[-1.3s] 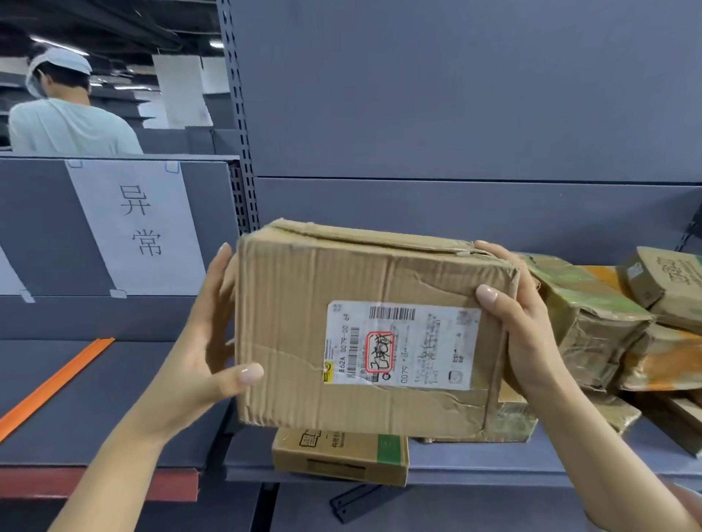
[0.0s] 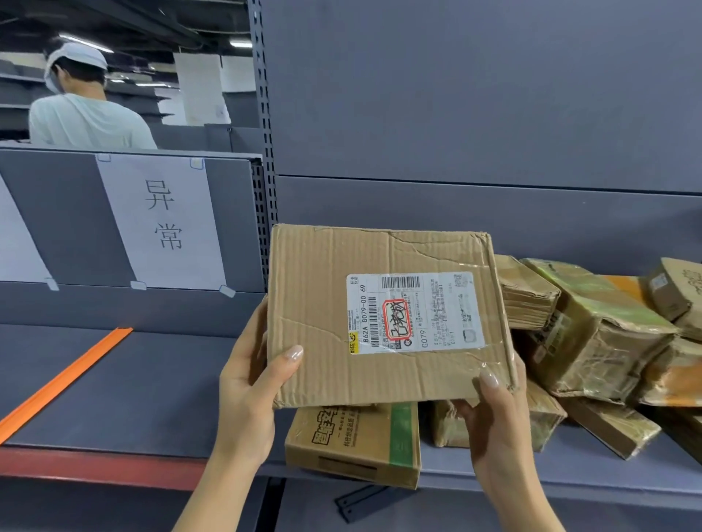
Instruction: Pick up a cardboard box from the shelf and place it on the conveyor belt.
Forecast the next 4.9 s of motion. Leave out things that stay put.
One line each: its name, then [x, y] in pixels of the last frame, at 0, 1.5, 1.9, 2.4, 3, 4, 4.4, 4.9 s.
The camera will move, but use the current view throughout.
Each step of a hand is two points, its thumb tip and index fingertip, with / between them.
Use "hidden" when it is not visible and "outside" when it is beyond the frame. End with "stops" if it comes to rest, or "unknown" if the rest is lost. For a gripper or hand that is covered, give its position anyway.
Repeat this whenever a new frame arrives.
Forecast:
brown cardboard box with red-bordered sticker: [389, 316] [349, 339] [389, 394] [401, 394] [421, 338] [433, 325] [443, 341] [405, 395]
left hand: [311, 355]/[281, 298] [253, 343]/[227, 308] [277, 338]/[281, 287] [303, 314]/[278, 249] [358, 403]/[336, 309] [329, 410]/[324, 316] [354, 435]/[339, 332] [364, 491]/[316, 392]
right hand: [467, 377]/[486, 336] [489, 361]/[532, 294] [457, 356]/[437, 267] [463, 365]/[461, 277] [485, 338]/[503, 282] [528, 436]/[521, 346] [535, 441]/[524, 357] [492, 449]/[464, 376]

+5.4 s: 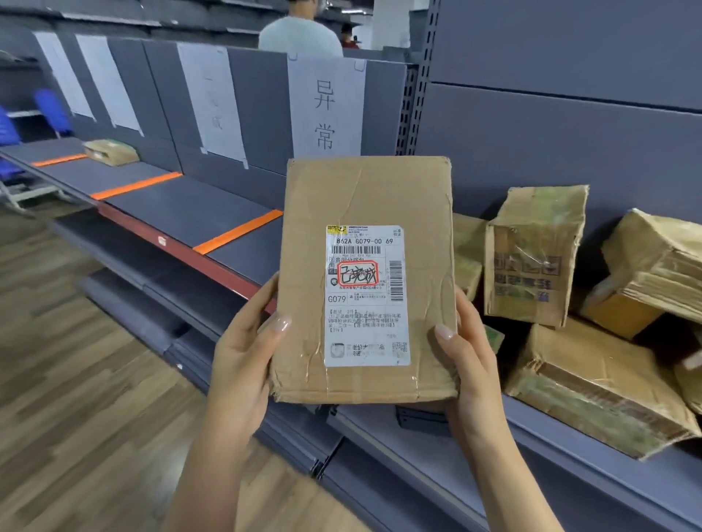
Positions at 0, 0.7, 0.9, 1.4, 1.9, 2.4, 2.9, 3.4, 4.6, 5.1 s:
brown cardboard box with red-bordered sticker: [365, 280] [212, 277] [169, 274] [73, 251] [70, 228] [86, 181] [142, 183] [170, 188] [192, 199] [192, 195]
left hand: [296, 320]/[287, 277] [99, 318]/[100, 281] [36, 311]/[42, 275] outside outside outside [18, 136]/[52, 140] [86, 146]/[101, 143] [134, 158]/[140, 153] [118, 150]/[132, 147]
right hand: [436, 336]/[435, 282] [253, 291]/[249, 252] [192, 278]/[193, 246] [35, 245]/[50, 220] [24, 216]/[50, 199] [50, 163]/[76, 154] [92, 161]/[121, 154] [105, 158]/[137, 160] [161, 177]/[175, 172] [135, 165]/[158, 157]

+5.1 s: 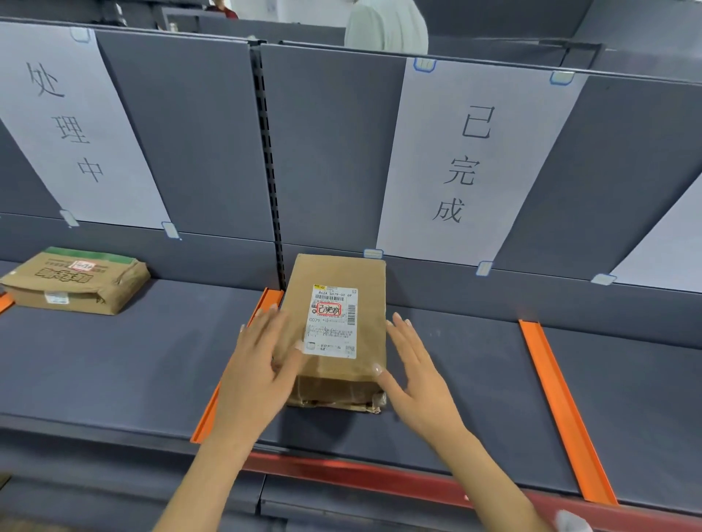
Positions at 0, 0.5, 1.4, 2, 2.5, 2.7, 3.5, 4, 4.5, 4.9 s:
left hand: [300, 334]/[286, 305] [310, 369]/[289, 342] [326, 343]/[309, 303] [535, 384]/[517, 336] outside outside outside outside outside outside
right hand: [370, 362]/[383, 317] [360, 379]/[365, 330] [383, 350]/[407, 303] [667, 441]/outside outside outside unknown

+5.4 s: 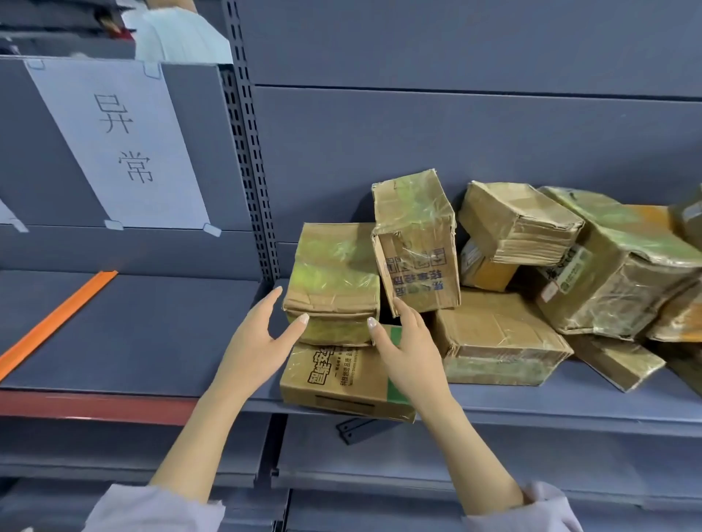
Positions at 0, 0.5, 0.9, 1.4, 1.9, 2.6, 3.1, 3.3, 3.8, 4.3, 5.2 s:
cardboard box with yellow-green tape and blue-bordered sticker: [335, 282] [335, 281] [333, 284] [317, 288] [326, 278] [324, 295] [313, 307] [326, 315] [326, 355] [326, 365] [337, 343]
left hand: [305, 314]/[281, 279] [314, 306]/[292, 283] [311, 311]/[292, 288] [298, 329]/[271, 302] [257, 268]/[230, 241] [248, 294]/[240, 253] [251, 323]/[227, 284] [262, 351]/[237, 292] [257, 294]/[261, 235] [258, 317]/[252, 306] [271, 418]/[276, 288]
right hand: [370, 317]/[395, 291] [357, 309]/[381, 294] [354, 309]/[376, 295] [345, 321]/[360, 301] [392, 313]/[387, 283] [413, 290]/[401, 273] [381, 303]/[401, 268] [395, 306]/[409, 269] [406, 318]/[413, 268] [399, 335]/[391, 276] [393, 378]/[407, 264]

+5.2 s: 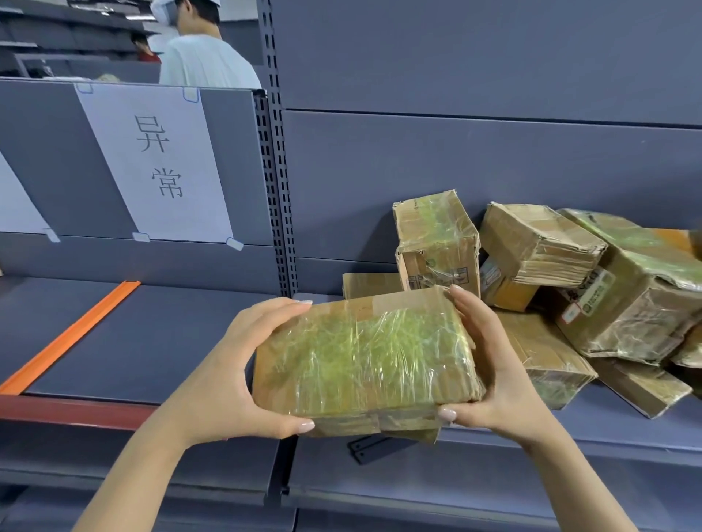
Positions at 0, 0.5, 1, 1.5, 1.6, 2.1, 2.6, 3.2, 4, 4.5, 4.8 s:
cardboard box with yellow-green tape and blue-bordered sticker: [367, 360] [354, 350] [356, 341] [365, 329] [362, 329] [362, 318] [363, 322] [374, 317] [380, 360] [403, 328] [401, 324]
left hand: [308, 432]/[315, 304] [319, 420]/[320, 308] [285, 310]/[294, 281] [304, 313]/[290, 273] [296, 318]/[284, 278] [309, 350]/[280, 287] [316, 374]/[278, 300] [300, 364]/[274, 305] [278, 336]/[292, 300] [353, 356]/[311, 303] [370, 363]/[330, 307]
right hand: [431, 396]/[439, 284] [406, 411]/[425, 272] [409, 406]/[433, 283] [405, 399]/[447, 288] [401, 404]/[442, 287] [443, 313]/[425, 271] [429, 352]/[437, 280] [437, 363]/[472, 288] [457, 362]/[437, 300] [452, 353]/[473, 321] [434, 362]/[474, 338]

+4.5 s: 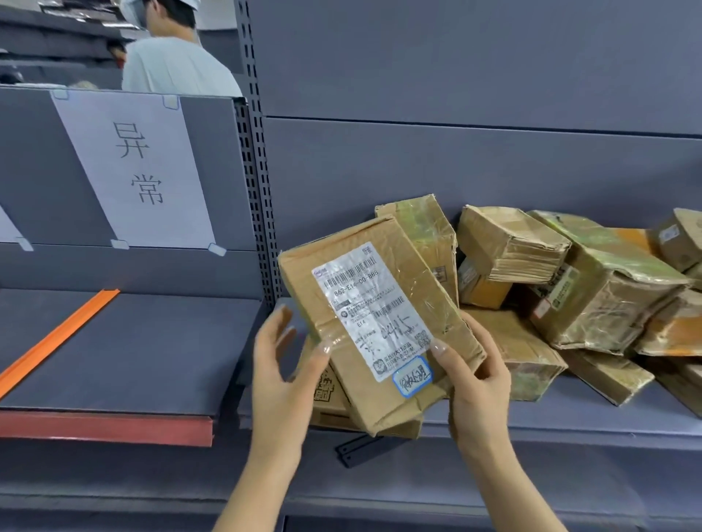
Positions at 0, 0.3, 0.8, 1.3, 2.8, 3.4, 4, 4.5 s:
cardboard box with yellow-green tape and blue-bordered sticker: [381, 322] [378, 318] [369, 320] [366, 285] [178, 401] outside outside outside
left hand: [332, 350]/[292, 302] [347, 354]/[310, 305] [310, 354]/[297, 311] [300, 325]/[287, 275] [91, 488]/[84, 422] unknown
right hand: [428, 346]/[446, 314] [411, 354]/[447, 330] [440, 346]/[427, 297] [440, 330]/[428, 272] [255, 390]/[229, 348] outside outside outside

